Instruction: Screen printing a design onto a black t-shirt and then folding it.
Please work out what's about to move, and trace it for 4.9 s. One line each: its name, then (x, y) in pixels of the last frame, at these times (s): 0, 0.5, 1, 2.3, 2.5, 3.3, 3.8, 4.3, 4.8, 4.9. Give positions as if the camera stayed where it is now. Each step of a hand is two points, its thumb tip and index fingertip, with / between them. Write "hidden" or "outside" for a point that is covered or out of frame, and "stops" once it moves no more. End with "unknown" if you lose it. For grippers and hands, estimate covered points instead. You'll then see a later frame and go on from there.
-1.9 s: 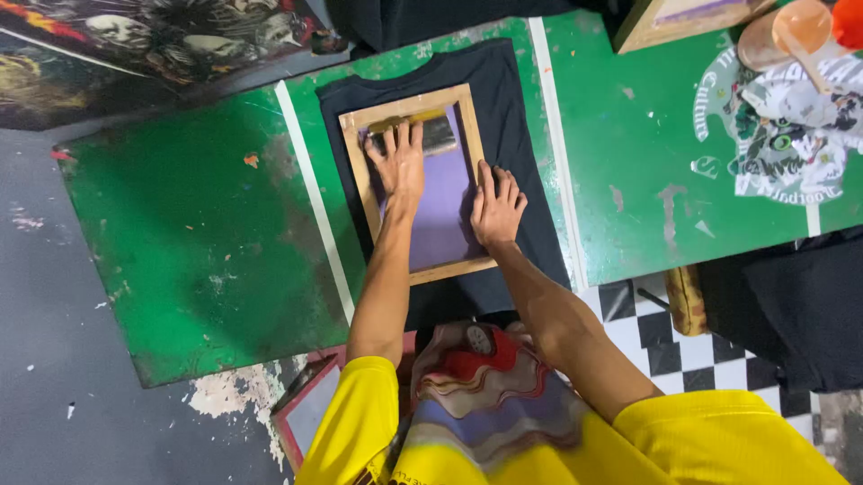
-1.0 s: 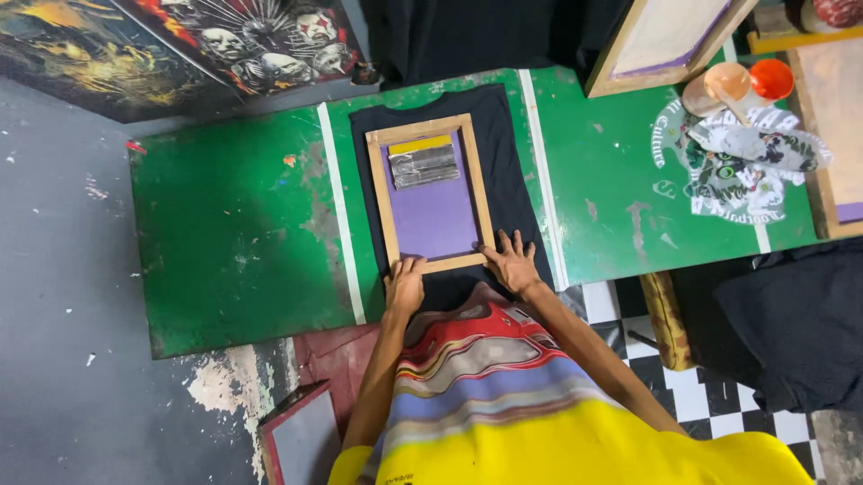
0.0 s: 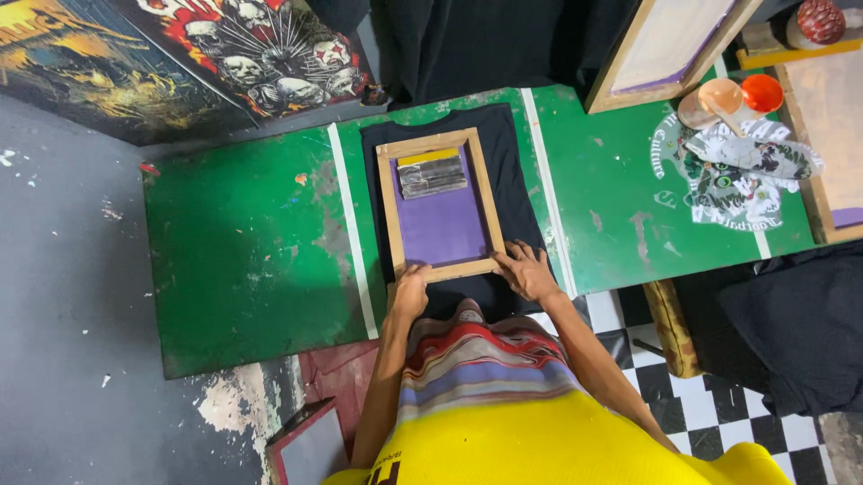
squeegee with yellow blade: (431, 172) (431, 172) (431, 172) (440, 202) (447, 248) (440, 219) (432, 172) (443, 241) (427, 161) (427, 159)
left hand: (425, 282)/(431, 265) (428, 281)/(431, 264) (439, 278)/(438, 263) (439, 207)/(444, 188) (448, 262)/(452, 235) (442, 218)/(444, 201) (432, 185)/(435, 160) (450, 254)/(451, 228) (429, 177)/(431, 150) (428, 171)/(431, 150)
right hand: (496, 270)/(491, 255) (497, 269)/(493, 254) (489, 271)/(494, 245) (486, 197)/(484, 179) stops

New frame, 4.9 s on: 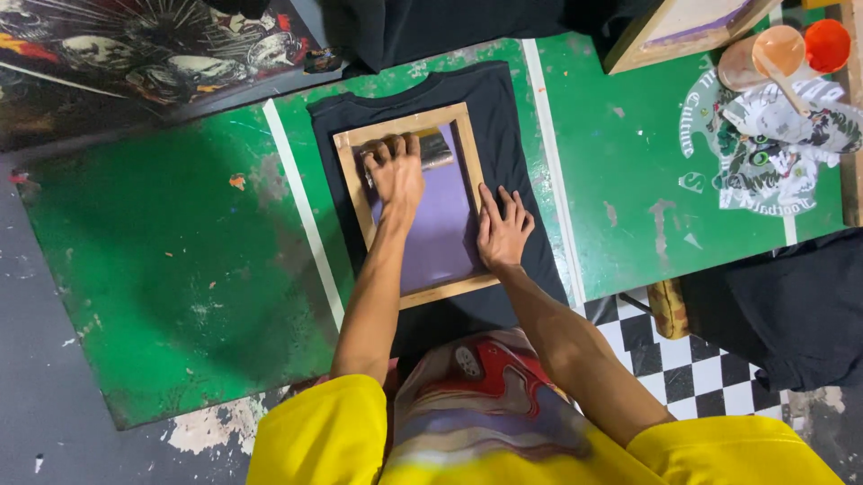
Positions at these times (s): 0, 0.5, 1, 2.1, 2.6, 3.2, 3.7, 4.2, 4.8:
small wooden screen frame with purple mesh: (417, 205) (417, 205) (417, 205) (417, 205) (417, 205) (417, 205) (424, 222) (425, 227) (427, 232)
squeegee with yellow blade: (407, 154) (428, 278) (405, 159) (419, 163) (420, 172) stops
left hand: (409, 168)/(411, 139) (433, 294)/(436, 258) (409, 173)/(413, 146) (421, 186)/(426, 149) (442, 288)/(419, 258) (413, 309)/(415, 285) stops
right hand: (484, 212)/(481, 186) (482, 215)/(478, 190) (484, 216)/(481, 190) (480, 218)/(478, 194) (480, 216)/(478, 192) (483, 300)/(481, 273) (494, 305)/(492, 285) stops

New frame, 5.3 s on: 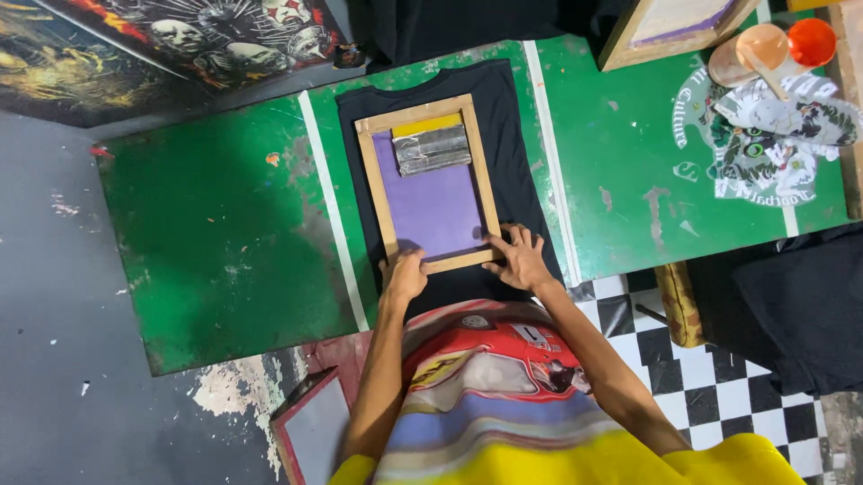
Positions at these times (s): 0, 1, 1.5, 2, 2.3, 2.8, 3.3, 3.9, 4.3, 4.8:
squeegee with yellow blade: (431, 144) (421, 129) (433, 184) (432, 182) (425, 131) (444, 234) (427, 144) (437, 204) (429, 142) (440, 235)
left hand: (424, 266)/(425, 252) (432, 154)/(436, 115) (445, 204)/(447, 170) (446, 189)/(445, 160) (436, 150)/(433, 114) (461, 246)/(458, 218) (439, 163)/(441, 130) (451, 209)/(450, 180) (441, 166)/(440, 127) (458, 244)/(456, 214)
right hand: (485, 267)/(485, 242) (480, 194)/(474, 171) (481, 191)/(476, 171) stops

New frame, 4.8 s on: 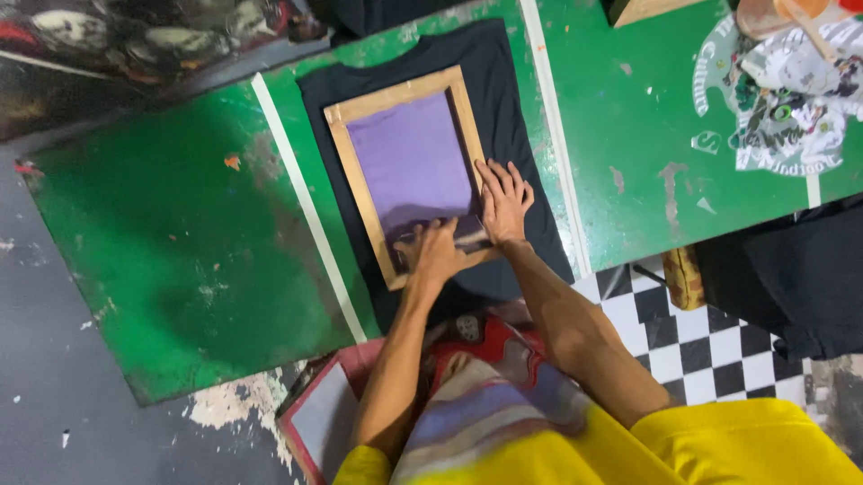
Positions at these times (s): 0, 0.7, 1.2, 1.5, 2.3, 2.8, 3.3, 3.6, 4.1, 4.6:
small wooden screen frame with purple mesh: (413, 175) (413, 175) (413, 175) (413, 175) (413, 175) (419, 184) (421, 204) (420, 208) (420, 207) (425, 200)
squeegee with yellow blade: (440, 240) (438, 239) (406, 161) (400, 146) (398, 155) stops
left hand: (460, 251)/(456, 216) (453, 262)/(451, 217) (423, 187)/(419, 142) (412, 184)/(413, 127) (422, 289)/(411, 263) (417, 284)/(417, 266) (410, 298)/(410, 278) (409, 304)/(408, 282) (411, 300)/(409, 279) (424, 278)/(420, 263)
right hand: (487, 188)/(477, 164) (487, 196)/(478, 173) (486, 194)/(477, 170) (489, 194)/(481, 168) (473, 277)/(473, 233) (481, 272)/(481, 253) (486, 296)/(485, 270) (485, 296)/(483, 273) (483, 297)/(482, 273) (481, 292)/(481, 265)

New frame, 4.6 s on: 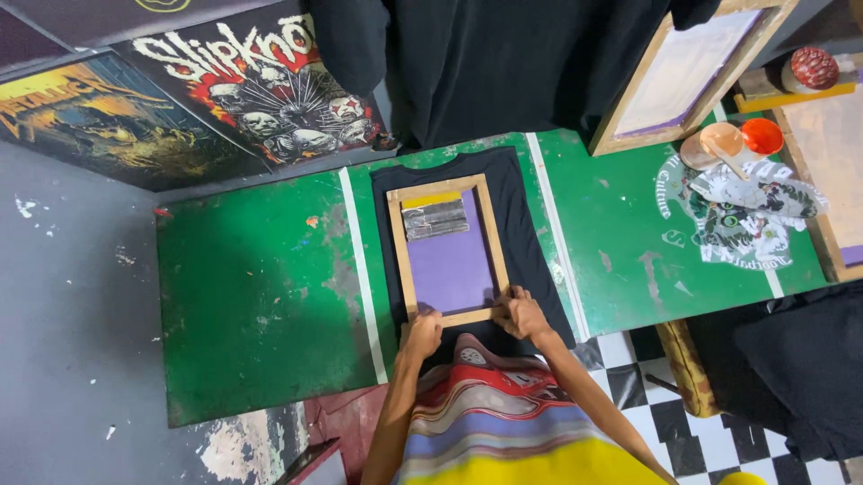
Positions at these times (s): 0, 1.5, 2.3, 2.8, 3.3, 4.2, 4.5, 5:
small wooden screen frame with purple mesh: (449, 255) (634, 234) (671, 219) (662, 200) stops
black t-shirt: (461, 256) (461, 256) (461, 256) (461, 256) (487, 248) (753, 339) outside (803, 339)
left hand: (446, 320)/(443, 308) (566, 259)/(547, 251) (602, 244)/(570, 237) (469, 277)/(447, 274) (430, 287)/(424, 295) (666, 288)/(653, 291) outside/(841, 215) (745, 343)/(734, 327)
right hand: (496, 325)/(496, 303) (664, 247)/(670, 235) (680, 237)/(695, 223) (574, 252)/(568, 246) (569, 268)/(568, 271) outside outside (836, 316)/(856, 316)

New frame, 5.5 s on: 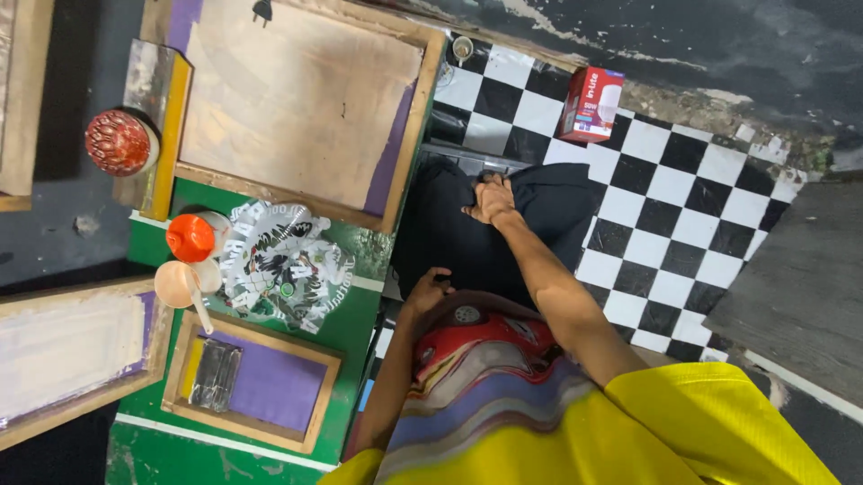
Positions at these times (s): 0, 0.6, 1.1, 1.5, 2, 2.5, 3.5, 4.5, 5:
pile of black t-shirts: (488, 232) (475, 262) (431, 405) (350, 469) outside outside outside outside outside
left hand: (449, 283)/(450, 275) (460, 283)/(457, 276) (470, 325)/(478, 307) (430, 389)/(438, 361) outside outside outside outside outside
right hand: (462, 210)/(474, 187) (460, 268)/(471, 259) outside/(417, 445) (451, 472)/(394, 464) outside/(364, 465) outside outside outside outside

